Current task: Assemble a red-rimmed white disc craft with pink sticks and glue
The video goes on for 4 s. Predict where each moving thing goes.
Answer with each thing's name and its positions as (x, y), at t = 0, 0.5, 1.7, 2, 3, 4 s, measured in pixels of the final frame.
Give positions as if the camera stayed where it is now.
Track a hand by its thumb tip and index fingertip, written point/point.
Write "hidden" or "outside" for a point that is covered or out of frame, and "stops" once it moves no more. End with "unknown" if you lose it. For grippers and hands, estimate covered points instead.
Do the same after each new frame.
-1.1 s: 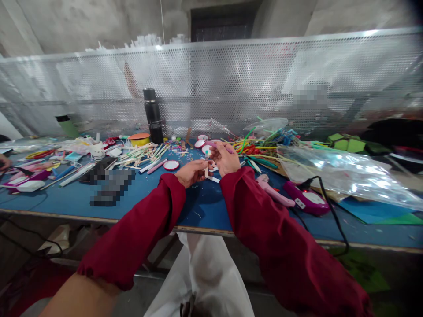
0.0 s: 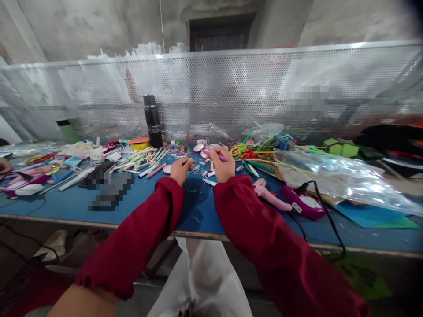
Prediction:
pink marker pen: (221, 158) (209, 164) (213, 161) stops
right hand: (212, 150)/(210, 153) (201, 161)/(201, 163) (203, 158)/(204, 160) stops

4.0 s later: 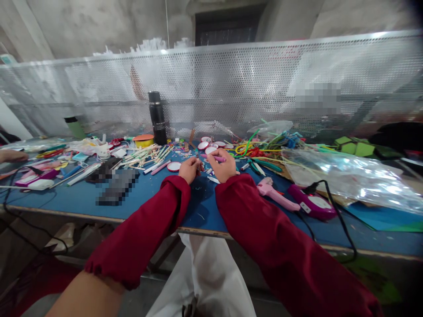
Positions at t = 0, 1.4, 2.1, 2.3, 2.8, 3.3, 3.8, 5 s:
pink marker pen: (219, 158) (218, 158) (215, 159) (221, 158) (222, 157) (219, 149) (219, 164) (216, 172)
wooden craft stick: (200, 164) (201, 164) (201, 164) (202, 163) (200, 152) (204, 160) (196, 160) (204, 162)
left hand: (200, 161)/(202, 165) (200, 161)/(202, 165) (200, 161)/(202, 165) (202, 161)/(203, 164) (203, 159)/(206, 158) (206, 158)/(207, 161) (201, 155)/(200, 162) (211, 165)/(210, 169)
right hand: (209, 155)/(210, 158) (209, 155)/(209, 158) (208, 156)/(209, 159) (213, 152)/(211, 154) (211, 154)/(210, 153) (221, 145)/(214, 148) (212, 166)/(205, 157) (213, 173)/(206, 167)

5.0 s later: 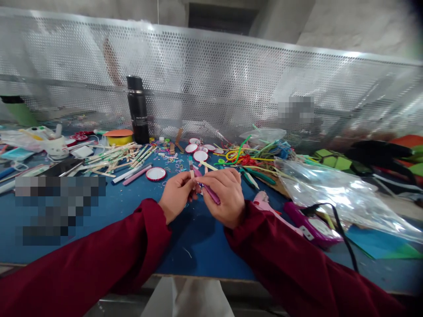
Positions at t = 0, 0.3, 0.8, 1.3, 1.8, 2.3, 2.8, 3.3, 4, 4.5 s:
pink marker pen: (208, 188) (205, 183) (201, 177) (200, 172) (202, 172) stops
right hand: (204, 189)/(195, 181) (205, 186)/(194, 180) (204, 185)/(195, 177) (209, 182)/(198, 171) (210, 178)/(199, 172) stops

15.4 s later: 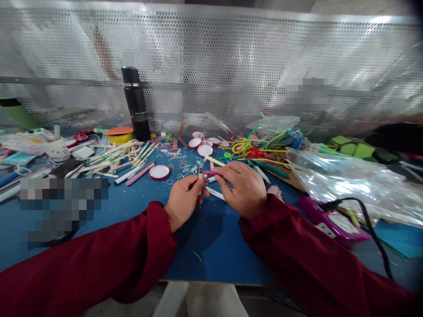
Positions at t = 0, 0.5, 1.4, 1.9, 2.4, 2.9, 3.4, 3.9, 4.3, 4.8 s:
pink marker pen: (212, 173) (213, 171) (212, 172) (218, 170) (216, 173) (223, 181) (229, 175) (229, 178) (228, 177) (217, 172)
wooden craft stick: (201, 173) (201, 173) (201, 173) (200, 173) (191, 167) (199, 174) (207, 172) (203, 171) (204, 167) (200, 168)
left hand: (207, 178)/(211, 183) (207, 179)/(211, 184) (207, 178)/(210, 183) (206, 178)/(209, 184) (196, 171)/(199, 179) (205, 176)/(207, 175) (207, 177)/(214, 177) (209, 177)/(205, 185) (209, 178)/(209, 183) (205, 173)/(204, 183)
right hand: (217, 176)/(212, 170) (218, 175)/(213, 169) (217, 175)/(212, 170) (219, 173)/(215, 166) (223, 170)/(221, 181) (211, 179)/(213, 185) (212, 177)/(213, 188) (211, 181)/(212, 190) (211, 182)/(211, 189) (212, 179)/(213, 178)

